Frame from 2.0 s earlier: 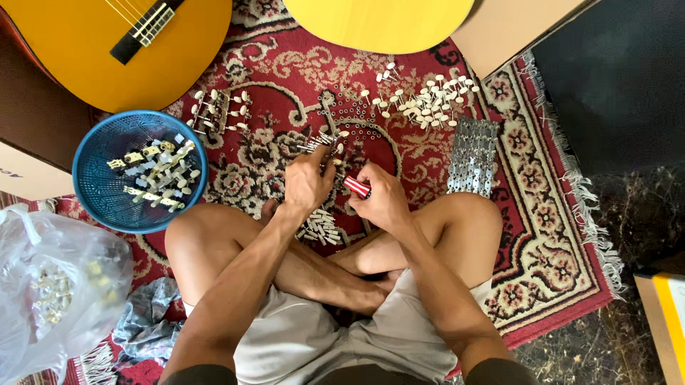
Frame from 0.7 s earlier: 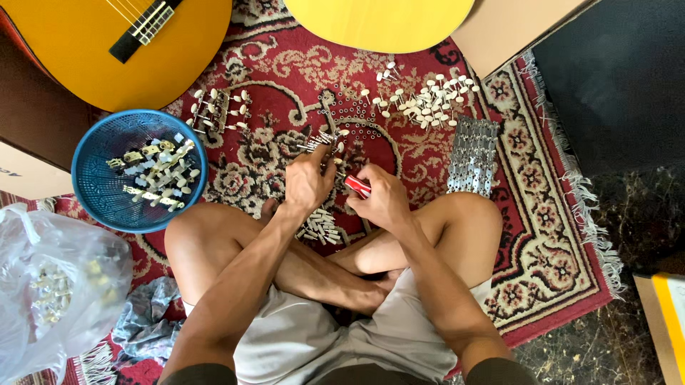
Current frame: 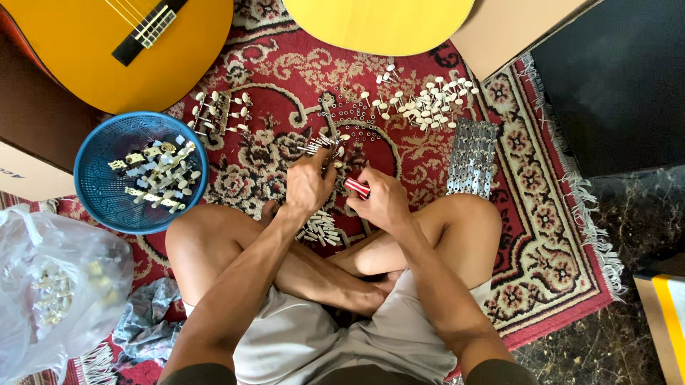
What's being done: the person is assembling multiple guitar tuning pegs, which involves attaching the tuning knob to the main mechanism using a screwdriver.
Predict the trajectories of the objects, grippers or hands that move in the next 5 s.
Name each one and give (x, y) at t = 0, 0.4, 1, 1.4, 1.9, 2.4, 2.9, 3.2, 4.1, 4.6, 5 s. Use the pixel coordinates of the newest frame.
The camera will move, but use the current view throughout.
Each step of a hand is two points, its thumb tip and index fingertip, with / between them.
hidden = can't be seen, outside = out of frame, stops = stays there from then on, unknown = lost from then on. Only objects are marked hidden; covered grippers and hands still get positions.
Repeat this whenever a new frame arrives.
stars-and-stripes screwdriver: (353, 185) (353, 184) (354, 185) (353, 185) (352, 185) (352, 185) (368, 189) (382, 190) (371, 182) stops
metal tuning peg strip with cream knobs: (332, 151) (331, 151) (334, 150) (333, 150) (333, 150) (327, 148) (339, 175) (350, 183) (324, 168) stops
left hand: (331, 169)/(331, 161) (332, 169)/(331, 160) (332, 170)/(331, 160) (333, 169)/(331, 160) (333, 168)/(331, 159) (333, 166)/(330, 155) (330, 177)/(338, 168) (344, 194)/(351, 171) (330, 153)/(334, 157) stops
right hand: (356, 196)/(361, 185) (354, 197)/(361, 183) (355, 193)/(363, 184) (355, 195)/(363, 185) (355, 197)/(361, 183) (353, 194)/(351, 181) (363, 194)/(357, 178) (379, 195)/(370, 182) (367, 188)/(365, 170) (373, 184)/(363, 172) (366, 182)/(364, 167)

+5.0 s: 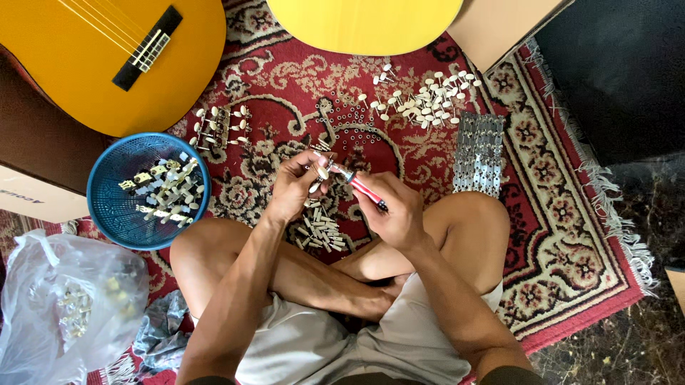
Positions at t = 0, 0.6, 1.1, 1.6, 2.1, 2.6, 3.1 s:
stars-and-stripes screwdriver: (362, 187) (358, 190) (360, 193) (363, 189) (355, 191) (348, 194) (349, 197)
metal tuning peg strip with cream knobs: (318, 179) (318, 178) (317, 180) (320, 176) (316, 179) (311, 189) (308, 192)
left hand: (324, 160)/(330, 165) (325, 162)/(327, 171) (325, 163)/(324, 174) (330, 159)/(327, 170) (328, 159)/(333, 163) (331, 162)/(335, 180) (331, 165)/(331, 190)
right hand: (359, 189)/(354, 174) (356, 194)/(357, 182) (352, 198)/(354, 184) (355, 194)/(357, 178) (355, 200)/(340, 181) (354, 199)/(339, 186) (347, 199)/(337, 187)

